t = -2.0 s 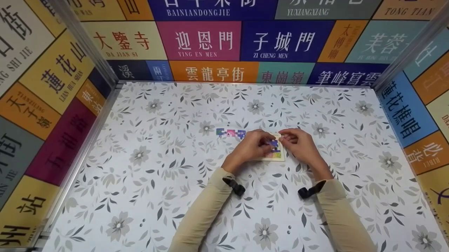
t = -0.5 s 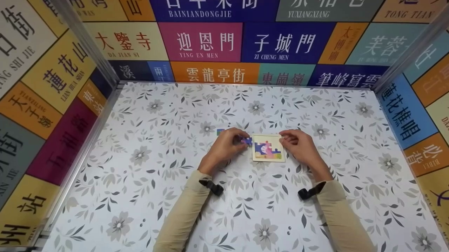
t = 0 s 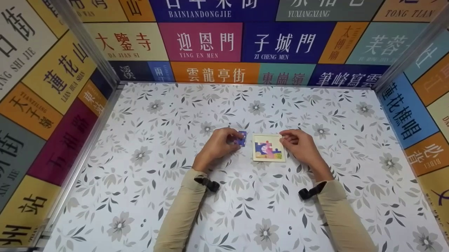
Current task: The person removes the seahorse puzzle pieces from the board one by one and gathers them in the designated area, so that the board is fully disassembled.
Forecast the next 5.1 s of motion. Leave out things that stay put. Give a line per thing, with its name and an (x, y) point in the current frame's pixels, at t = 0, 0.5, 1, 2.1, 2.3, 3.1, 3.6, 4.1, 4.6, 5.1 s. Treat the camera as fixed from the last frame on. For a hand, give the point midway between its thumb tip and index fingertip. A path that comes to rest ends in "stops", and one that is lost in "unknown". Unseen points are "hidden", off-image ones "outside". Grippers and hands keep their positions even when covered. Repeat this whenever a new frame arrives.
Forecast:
left hand: (245, 139) (244, 139) (245, 139) (253, 138) (261, 140) (272, 145) stops

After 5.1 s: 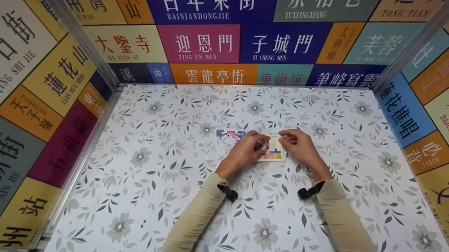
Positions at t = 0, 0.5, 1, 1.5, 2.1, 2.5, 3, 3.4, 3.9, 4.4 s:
pink seahorse body puzzle piece: (265, 146) (254, 140) (242, 138) (234, 142) stops
left hand: (271, 142) (261, 136) (248, 134) (238, 138) (235, 142) (236, 138) (235, 137) (236, 138) (237, 142) (237, 142)

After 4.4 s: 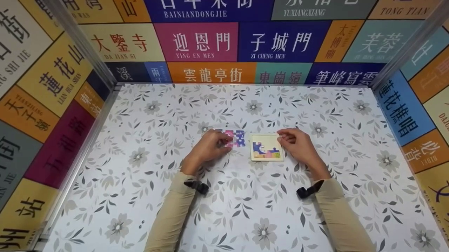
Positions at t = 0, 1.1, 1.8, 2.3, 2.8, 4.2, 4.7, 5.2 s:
blue and white puzzle piece: (257, 146) (257, 146) (257, 146) (258, 147) (257, 147) (256, 144) (245, 137) (231, 134)
left hand: (236, 141) (238, 143) (260, 142) (260, 144) (261, 144) (262, 140) (251, 134) (235, 131)

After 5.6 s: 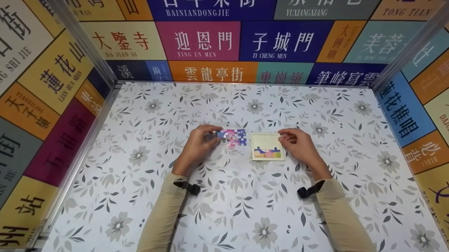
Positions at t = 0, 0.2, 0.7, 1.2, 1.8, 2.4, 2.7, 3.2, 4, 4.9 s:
left hand: (226, 131) (223, 134) (223, 140) (223, 141) (229, 138) (263, 148) (279, 151) (280, 152) (280, 149) (282, 147)

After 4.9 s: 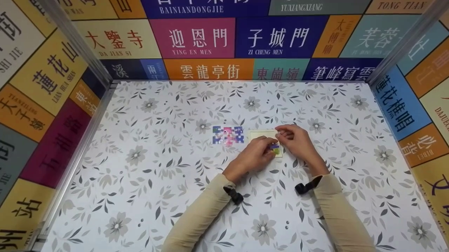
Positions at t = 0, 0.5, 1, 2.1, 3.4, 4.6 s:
green and blue corner puzzle piece: (275, 149) (274, 149) (272, 146) (245, 145) (239, 149) hidden
left hand: (279, 144) (278, 147) (276, 139) (249, 141) (244, 144) (271, 146)

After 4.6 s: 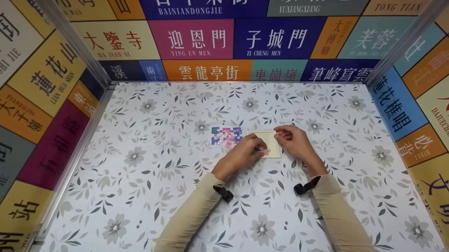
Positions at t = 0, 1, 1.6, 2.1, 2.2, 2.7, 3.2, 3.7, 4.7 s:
pink seahorse tail puzzle piece: (265, 152) (265, 152) (266, 152) (266, 152) (266, 152) (265, 151) (263, 148) (256, 145) (232, 147)
left hand: (270, 146) (268, 147) (268, 147) (269, 149) (269, 148) (268, 147) (268, 144) (259, 141) (237, 143)

